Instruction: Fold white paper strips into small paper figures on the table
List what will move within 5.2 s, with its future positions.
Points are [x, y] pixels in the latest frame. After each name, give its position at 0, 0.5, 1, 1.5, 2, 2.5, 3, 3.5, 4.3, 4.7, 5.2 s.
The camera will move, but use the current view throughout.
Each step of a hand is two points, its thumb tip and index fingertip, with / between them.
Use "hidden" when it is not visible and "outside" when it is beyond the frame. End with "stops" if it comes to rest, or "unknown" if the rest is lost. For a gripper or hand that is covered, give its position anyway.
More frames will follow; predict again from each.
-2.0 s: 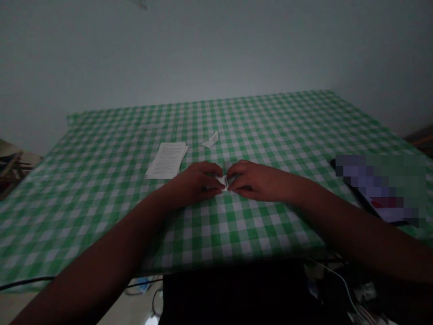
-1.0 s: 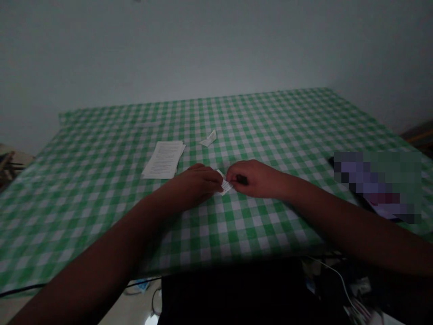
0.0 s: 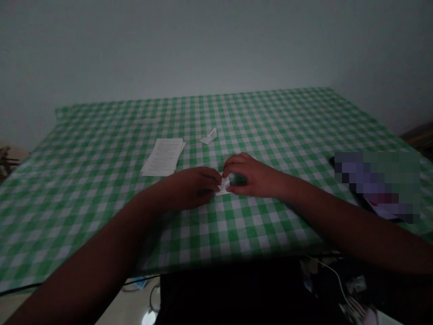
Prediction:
left hand: [211, 194]/[223, 197] [212, 193]/[217, 195] [219, 193]/[219, 194] [217, 192]/[222, 190] [222, 195]/[223, 191] [221, 195]/[222, 190] [220, 191]/[221, 183] [220, 190]/[215, 178] [218, 191]/[220, 184] [219, 194]/[218, 185] [219, 191]/[222, 182]
right hand: [228, 191]/[224, 183] [227, 190]/[222, 183] [229, 191]/[222, 183] [232, 187]/[225, 184] [226, 192]/[225, 176] [231, 175]/[232, 164] [228, 185]/[229, 171] [233, 171]/[236, 164] [224, 188]/[224, 175] [232, 175]/[234, 168] [226, 188]/[227, 176]

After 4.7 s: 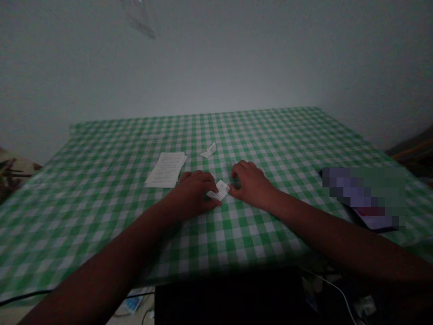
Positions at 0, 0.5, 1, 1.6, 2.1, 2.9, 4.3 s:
right hand: [231, 186]/[233, 179] [225, 198]/[226, 186] [226, 190]/[231, 181] [227, 189]/[232, 181] [229, 186]/[236, 179] [227, 193]/[233, 183] [231, 183]/[238, 177]

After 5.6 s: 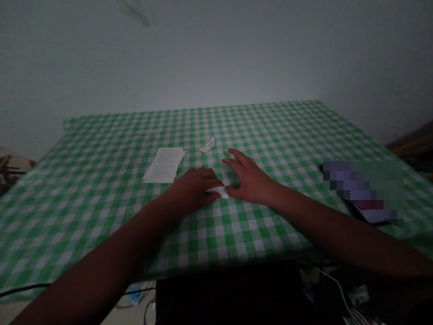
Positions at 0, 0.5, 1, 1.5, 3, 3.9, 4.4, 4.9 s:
left hand: [217, 195]/[224, 187] [221, 195]/[223, 191] [221, 195]/[222, 190] [221, 195]/[223, 190] [220, 195]/[222, 189] [220, 197]/[222, 189] [207, 197]/[220, 189] [210, 193]/[218, 189]
right hand: [226, 188]/[221, 161] [227, 191]/[222, 166] [228, 192]/[223, 170] [229, 192]/[226, 171] [229, 195]/[227, 174] [231, 180]/[232, 164] [225, 198]/[220, 189] [224, 200]/[221, 192]

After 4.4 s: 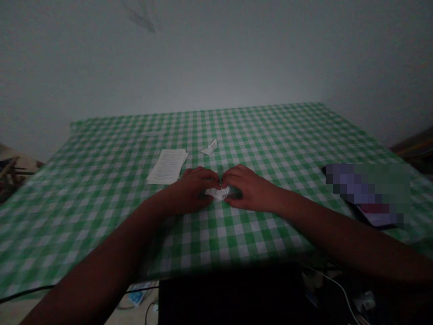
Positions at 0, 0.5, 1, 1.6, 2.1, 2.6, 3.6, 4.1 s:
folded white printed paper: [219, 193] [219, 192] [218, 192] [216, 194] [215, 192] [219, 194] [222, 189] [221, 184]
left hand: [209, 199]/[222, 191] [212, 195]/[220, 191] [210, 193]/[220, 190] [210, 198]/[220, 191] [211, 198]/[221, 190] [213, 194]/[220, 188] [219, 201]/[222, 194] [212, 191]/[221, 187]
right hand: [228, 200]/[222, 191] [226, 203]/[223, 194] [227, 201]/[224, 196] [227, 200]/[223, 197] [224, 201]/[223, 198] [225, 190]/[225, 194] [232, 183]/[224, 185] [230, 192]/[228, 193]

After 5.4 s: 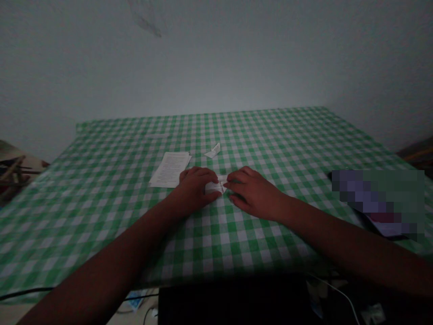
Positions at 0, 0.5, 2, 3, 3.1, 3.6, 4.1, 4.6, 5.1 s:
right hand: [231, 197]/[222, 188] [229, 204]/[222, 188] [227, 202]/[219, 183] [236, 195]/[222, 190] [237, 195]/[221, 192] [243, 187]/[231, 183] [235, 185]/[231, 183] [227, 194]/[227, 188] [228, 192]/[232, 184]

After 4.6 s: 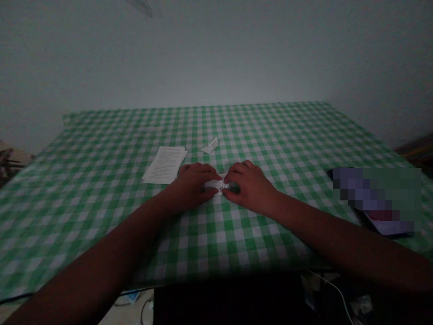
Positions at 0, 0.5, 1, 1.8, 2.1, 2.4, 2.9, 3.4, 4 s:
right hand: [224, 191]/[225, 184] [225, 188]/[229, 181] [234, 176]/[238, 172] [223, 191]/[229, 183] [227, 185]/[232, 179] [234, 175]/[239, 170] [223, 189]/[231, 181] [226, 187]/[232, 178] [222, 190]/[229, 181]

